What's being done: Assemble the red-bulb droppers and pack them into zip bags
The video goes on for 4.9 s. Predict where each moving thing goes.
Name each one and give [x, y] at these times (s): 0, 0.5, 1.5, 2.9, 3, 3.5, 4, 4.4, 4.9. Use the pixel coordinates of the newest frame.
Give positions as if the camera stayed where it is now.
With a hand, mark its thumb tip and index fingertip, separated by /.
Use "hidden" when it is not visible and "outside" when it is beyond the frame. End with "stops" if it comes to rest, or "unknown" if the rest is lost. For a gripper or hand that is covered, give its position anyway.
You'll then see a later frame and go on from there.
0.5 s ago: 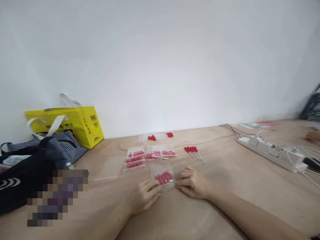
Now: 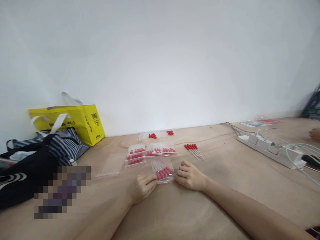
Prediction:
zip bag filled with red droppers: [163, 171] [163, 170] [163, 168] [178, 144] [172, 146] [176, 147] stops
clear zip bag: [111, 165] [111, 165] [111, 165] [113, 180] [123, 182] [123, 190] [159, 190] [159, 182] [160, 180]
red-bulb dropper: [198, 151] [198, 151] [198, 151] [198, 151] [198, 151] [198, 151] [194, 154] [189, 156] [183, 161]
left hand: [156, 182]/[158, 184] [155, 180]/[154, 185] [160, 179]/[164, 181] [125, 187]/[125, 192] [133, 186]/[129, 194] [111, 200]/[127, 182] [160, 190]/[157, 174] [167, 196]/[167, 174] [168, 192]/[167, 172]
right hand: [176, 178]/[177, 180] [174, 177]/[178, 180] [166, 178]/[167, 180] [183, 146]/[182, 147] [181, 150]/[180, 151] [197, 147]/[199, 147] unknown

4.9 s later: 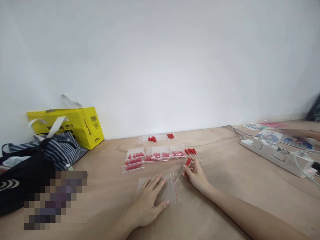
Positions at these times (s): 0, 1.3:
clear zip bag: [159, 189] [165, 184]
red-bulb dropper: [183, 171] [170, 186]
left hand: [168, 202]/[167, 179] [163, 197]/[166, 184]
right hand: [183, 164]/[187, 159] [179, 182]/[179, 182]

